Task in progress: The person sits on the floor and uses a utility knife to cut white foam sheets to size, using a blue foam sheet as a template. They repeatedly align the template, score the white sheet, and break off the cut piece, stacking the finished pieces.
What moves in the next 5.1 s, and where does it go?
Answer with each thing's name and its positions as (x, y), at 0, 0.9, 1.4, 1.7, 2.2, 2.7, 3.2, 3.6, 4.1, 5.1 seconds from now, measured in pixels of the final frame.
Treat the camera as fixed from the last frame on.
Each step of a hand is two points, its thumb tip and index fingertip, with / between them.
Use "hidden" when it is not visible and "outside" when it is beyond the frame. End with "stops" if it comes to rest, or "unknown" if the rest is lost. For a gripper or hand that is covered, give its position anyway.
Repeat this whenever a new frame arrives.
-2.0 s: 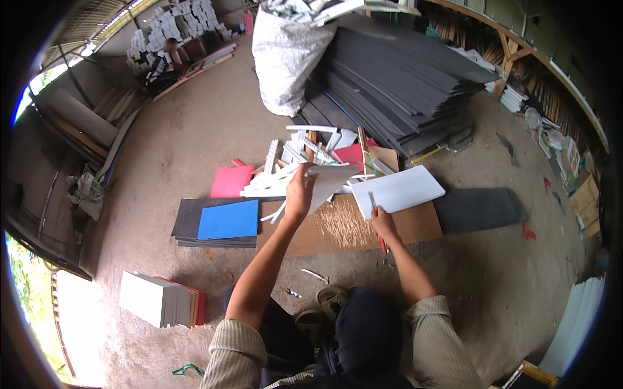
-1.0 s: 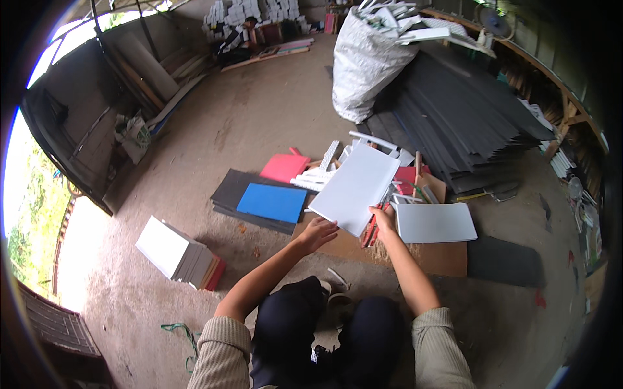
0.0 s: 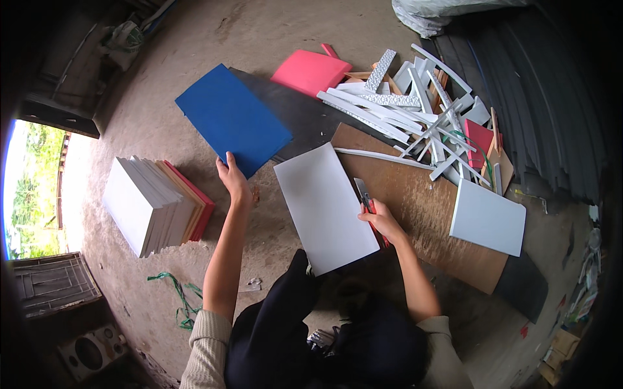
white foam sheet: (325, 207) (380, 177) (380, 177) (378, 177) (378, 179) hidden hidden hidden hidden hidden
blue foam template: (234, 120) (341, 172) stops
red utility knife: (370, 208) (419, 193) (407, 190) (405, 196) stops
left hand: (227, 152)/(227, 149) (311, 190)/(304, 176) (315, 187)/(302, 172) (321, 180)/(308, 160) (322, 184)/(309, 164) (323, 186)/(311, 164) (324, 189)/(315, 165) (325, 207)/(321, 170) (321, 232)/(322, 195) (323, 217)/(320, 182)
right hand: (361, 215)/(365, 212) (411, 192)/(417, 189) (406, 191)/(420, 182) (379, 188)/(388, 175) (376, 190)/(380, 175) (375, 184)/(380, 170) (373, 184)/(381, 166) (375, 184)/(383, 166) stops

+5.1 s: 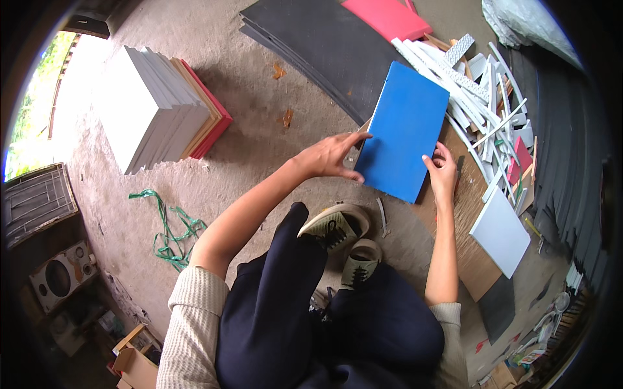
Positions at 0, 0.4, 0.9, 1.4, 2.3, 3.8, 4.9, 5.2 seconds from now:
left hand: (362, 169)/(374, 130) (387, 116)/(380, 86) (388, 118)/(380, 85) (377, 115)/(407, 62) (378, 108)/(398, 67) (355, 194)/(368, 163) (368, 167)/(369, 142) (369, 169)/(365, 128)
right hand: (424, 157)/(436, 144) (422, 156)/(435, 142) (420, 157)/(434, 142) (417, 157)/(431, 142) (404, 179)/(432, 152) (417, 185)/(423, 167) (417, 185)/(431, 165) (417, 185)/(431, 165)

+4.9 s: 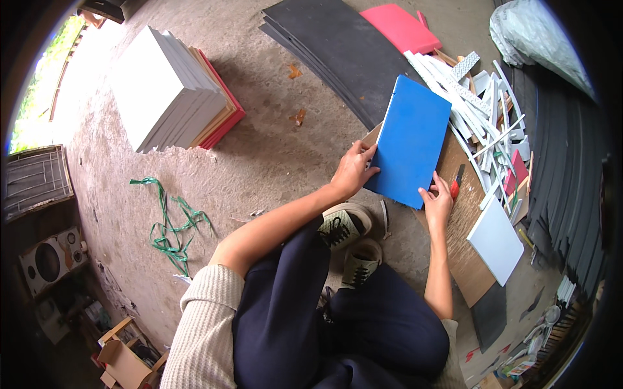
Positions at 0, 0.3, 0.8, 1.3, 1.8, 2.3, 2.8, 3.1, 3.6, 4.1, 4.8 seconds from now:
red utility knife: (456, 186) (456, 186) (456, 186) (456, 186) (456, 186) (456, 186) (456, 186) (456, 186) (458, 190) (461, 146) (444, 165)
left hand: (376, 170)/(379, 146) (377, 172)/(377, 133) (405, 116)/(389, 86) (402, 116)/(389, 80) (401, 180)/(416, 138) (394, 204)/(414, 166) (364, 193)/(391, 169) (363, 193)/(388, 162) (397, 169)/(416, 124) (396, 168)/(421, 122) (400, 171)/(425, 122)
right hand: (420, 190)/(434, 173) (420, 191)/(434, 173) (419, 191)/(433, 173) (414, 190)/(433, 172) (412, 188)/(430, 173) (409, 186)/(429, 171) (409, 185)/(429, 170) (409, 186)/(428, 171) (435, 199)/(455, 193) (445, 153)/(453, 146) (428, 184)/(438, 165)

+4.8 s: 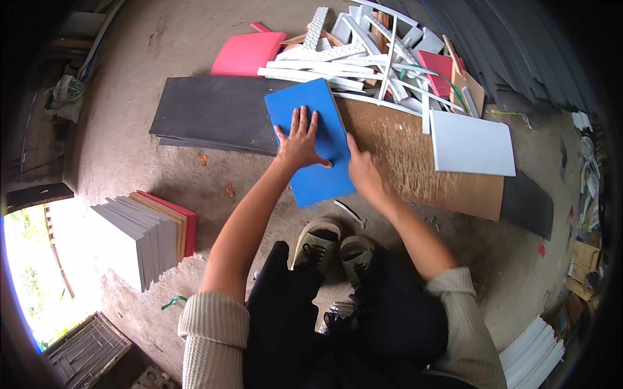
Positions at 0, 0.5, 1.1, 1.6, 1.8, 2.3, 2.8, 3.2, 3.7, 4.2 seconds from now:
red utility knife: (348, 138) (373, 222) (331, 86) (363, 177) (371, 208) (346, 95) (351, 145) (376, 213) (360, 134) (360, 128)
right hand: (357, 160)/(355, 136) (368, 241)/(371, 217) (336, 95)/(341, 94) (362, 187)/(368, 182) (369, 221)/(376, 212) (346, 104)/(353, 102) (350, 158)/(357, 151) (378, 225)/(385, 217) (352, 139)/(362, 134) (344, 134)/(353, 127)

